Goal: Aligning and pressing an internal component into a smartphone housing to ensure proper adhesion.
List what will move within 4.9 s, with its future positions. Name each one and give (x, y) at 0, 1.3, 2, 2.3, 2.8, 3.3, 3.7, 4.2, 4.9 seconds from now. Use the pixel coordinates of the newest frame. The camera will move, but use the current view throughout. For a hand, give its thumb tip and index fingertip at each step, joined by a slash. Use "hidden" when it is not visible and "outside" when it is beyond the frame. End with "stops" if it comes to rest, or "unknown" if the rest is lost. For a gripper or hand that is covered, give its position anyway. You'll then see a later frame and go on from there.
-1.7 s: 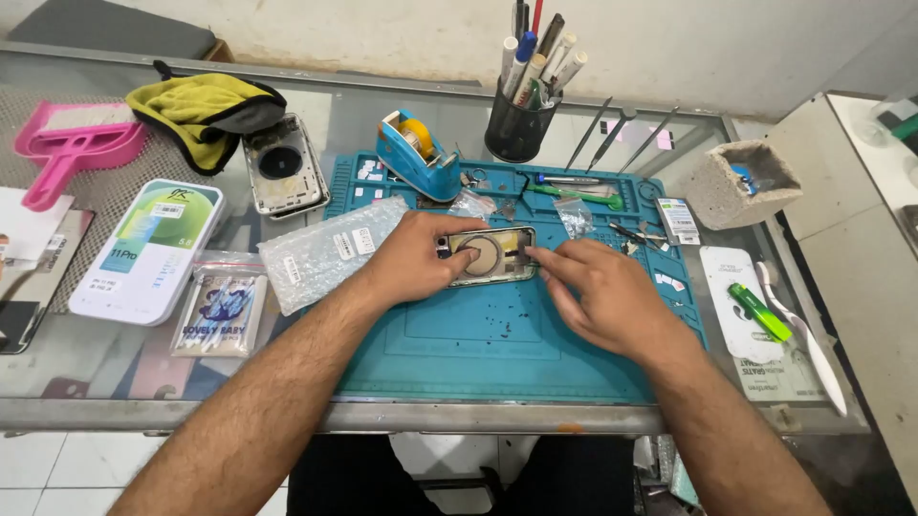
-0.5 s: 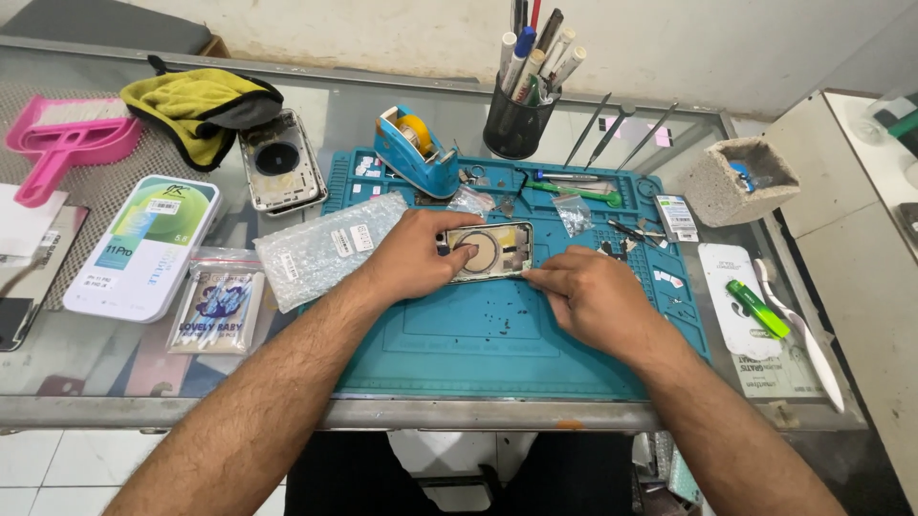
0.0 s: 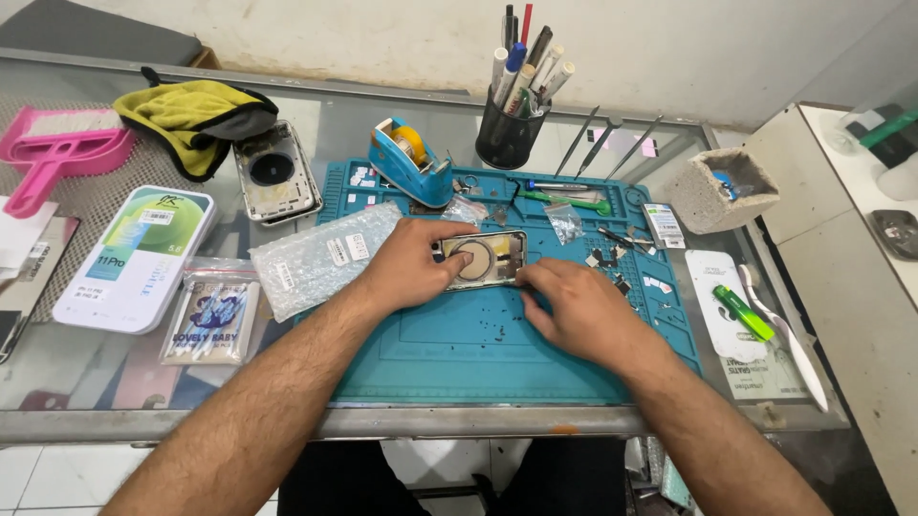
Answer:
silver phone housing with beige charging coil: (479, 261) (477, 248) (478, 239) (479, 241) (479, 235) (482, 232) (480, 236) (481, 265) (481, 268)
left hand: (462, 252)/(478, 225) (466, 243)/(477, 214) (467, 235)/(474, 205) (469, 236)/(477, 206) (468, 234)/(475, 204) (471, 234)/(475, 202) (468, 234)/(476, 203) (470, 255)/(485, 229) (470, 260)/(486, 233)
right hand: (526, 294)/(518, 280) (525, 275)/(515, 265) (527, 272)/(520, 257) (528, 266)/(522, 258) (532, 263)/(527, 256) (527, 268)/(528, 253) (532, 261)/(523, 252) (517, 297)/(502, 288) (535, 282)/(516, 271)

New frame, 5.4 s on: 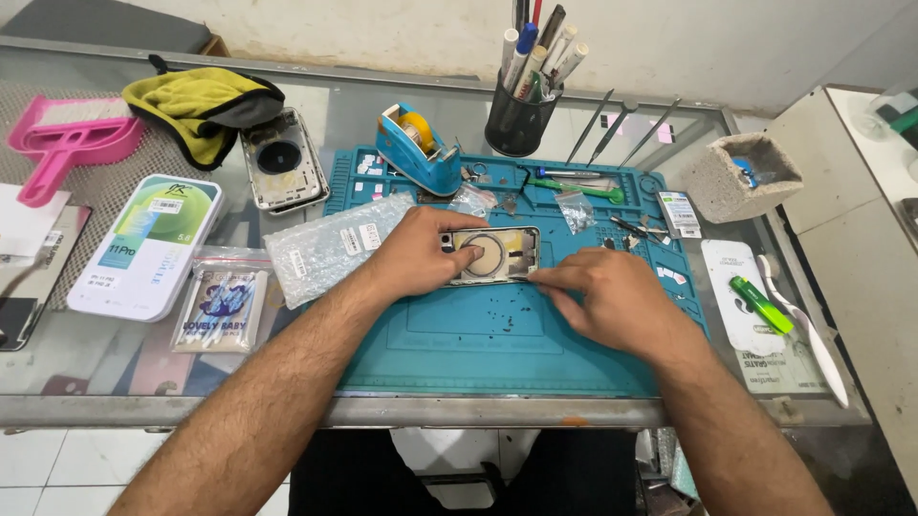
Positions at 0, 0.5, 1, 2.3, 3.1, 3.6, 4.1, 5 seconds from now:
silver phone housing with beige charging coil: (488, 257) (488, 257) (488, 257) (488, 257) (488, 257) (485, 237) (488, 235) (490, 229)
left hand: (474, 250)/(490, 223) (474, 249)/(486, 223) (474, 249)/(487, 223) (475, 249)/(488, 223) (472, 249)/(484, 224) (467, 232)/(481, 206) (472, 230)/(483, 205) (475, 226)/(484, 197)
right hand: (550, 284)/(531, 276) (555, 292)/(534, 286) (548, 287)/(528, 288) (551, 286)/(531, 280) (544, 280)/(527, 283) (535, 274)/(528, 267) (535, 275)/(528, 259) (535, 266)/(523, 252)

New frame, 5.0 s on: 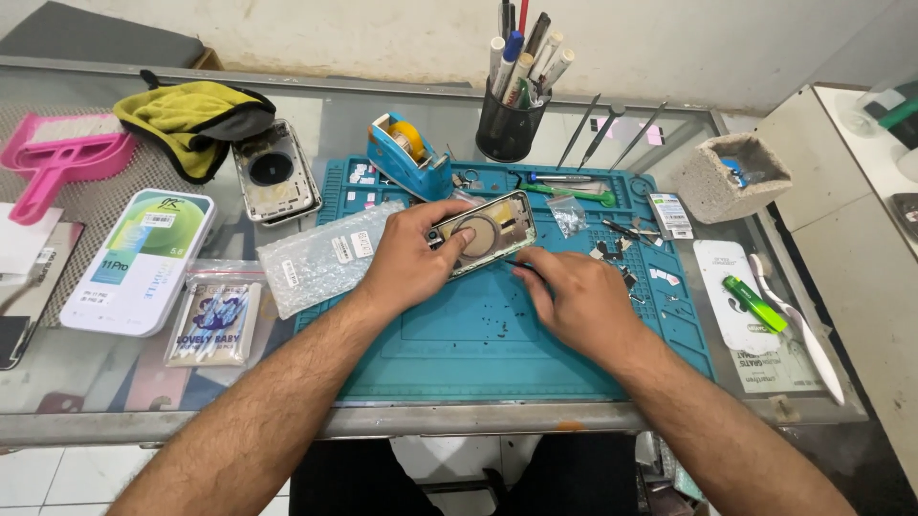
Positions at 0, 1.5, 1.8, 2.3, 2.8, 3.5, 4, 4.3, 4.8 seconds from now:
silver phone housing with beige charging coil: (482, 235) (483, 259) (484, 260) (485, 260) (485, 260) (484, 260) (483, 258) (481, 246) (483, 240)
left hand: (467, 232)/(474, 203) (471, 249)/(483, 225) (471, 252)/(482, 226) (471, 252)/(481, 225) (472, 253)/(481, 225) (471, 251)/(482, 225) (467, 251)/(481, 227) (465, 237)/(477, 213) (466, 234)/(475, 207)
right hand: (527, 270)/(515, 257) (543, 286)/(522, 276) (547, 287)/(528, 278) (554, 282)/(529, 281) (545, 289)/(518, 288) (530, 282)/(513, 282) (537, 286)/(514, 281) (538, 273)/(519, 258) (538, 267)/(523, 260)

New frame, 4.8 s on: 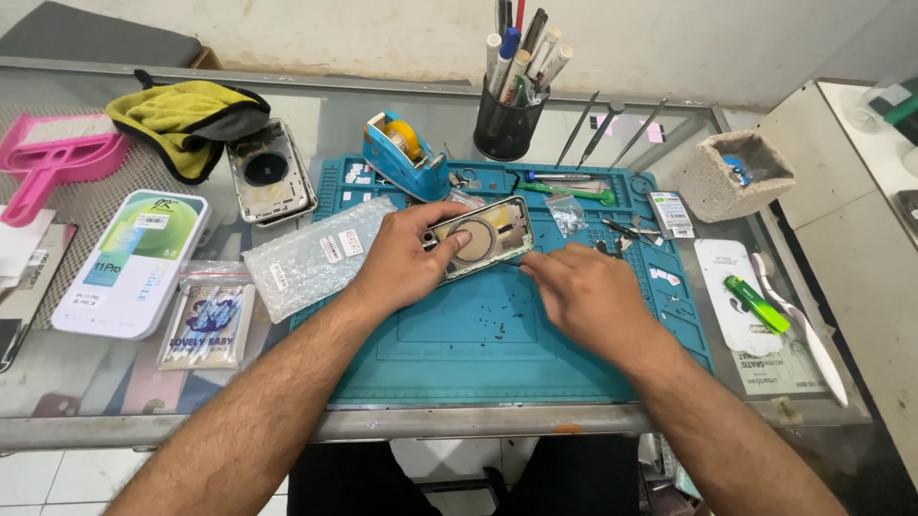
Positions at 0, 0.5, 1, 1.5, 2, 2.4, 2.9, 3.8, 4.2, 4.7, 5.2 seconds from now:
silver phone housing with beige charging coil: (479, 241) (480, 241) (481, 240) (482, 241) (482, 242) (484, 240) (483, 259) stops
left hand: (462, 235)/(472, 207) (465, 234)/(474, 207) (466, 233)/(477, 207) (468, 234)/(477, 209) (468, 236)/(476, 211) (470, 236)/(476, 210) (472, 251)/(484, 229) stops
right hand: (535, 268)/(520, 261) (531, 267)/(521, 260) (527, 266)/(519, 261) (524, 271)/(518, 271) (523, 272)/(514, 262) (523, 272)/(514, 265) (516, 282)/(500, 275) (543, 281)/(518, 265) (544, 291)/(522, 279) (543, 292)/(521, 285) (538, 298)/(510, 290)

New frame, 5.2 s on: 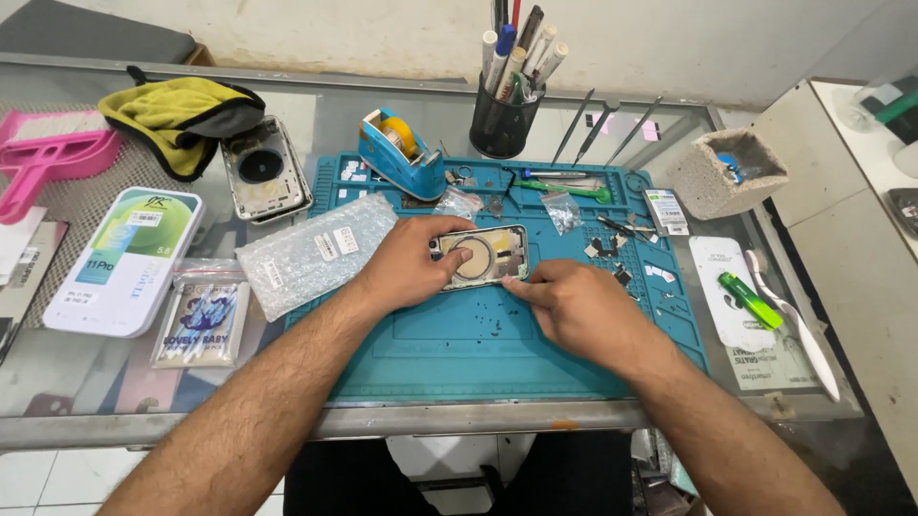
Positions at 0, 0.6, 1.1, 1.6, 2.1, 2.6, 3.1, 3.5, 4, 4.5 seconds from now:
right hand: (533, 295)/(505, 288) (542, 290)/(514, 285) (534, 290)/(508, 291) (530, 285)/(503, 284) (515, 288)/(502, 277) (520, 286)/(508, 280) (523, 279)/(507, 267) (525, 270)/(512, 266) stops

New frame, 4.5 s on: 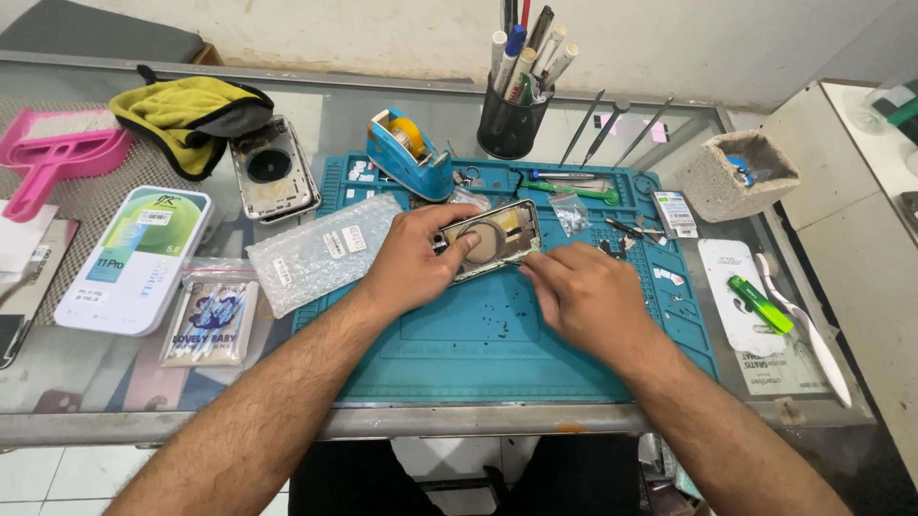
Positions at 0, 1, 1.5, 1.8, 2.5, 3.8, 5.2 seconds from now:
silver phone housing with beige charging coil: (485, 242) (489, 263) (489, 259) (486, 258) (486, 256) (487, 256) (501, 227)
thin dark pry tool: (512, 262) (532, 266) (542, 268) (527, 269) hidden hidden (521, 263)
left hand: (469, 235)/(481, 209) (480, 249)/(488, 227) (488, 244)/(502, 224) (483, 250)/(502, 224) (480, 252)/(498, 228) (481, 251)/(498, 229) (486, 223)/(504, 195)
right hand: (529, 266)/(523, 260) (517, 292)/(506, 287) (550, 282)/(530, 261) (560, 276)/(535, 263) (556, 290)/(533, 286) (559, 290)/(536, 285) (543, 267)/(529, 257)

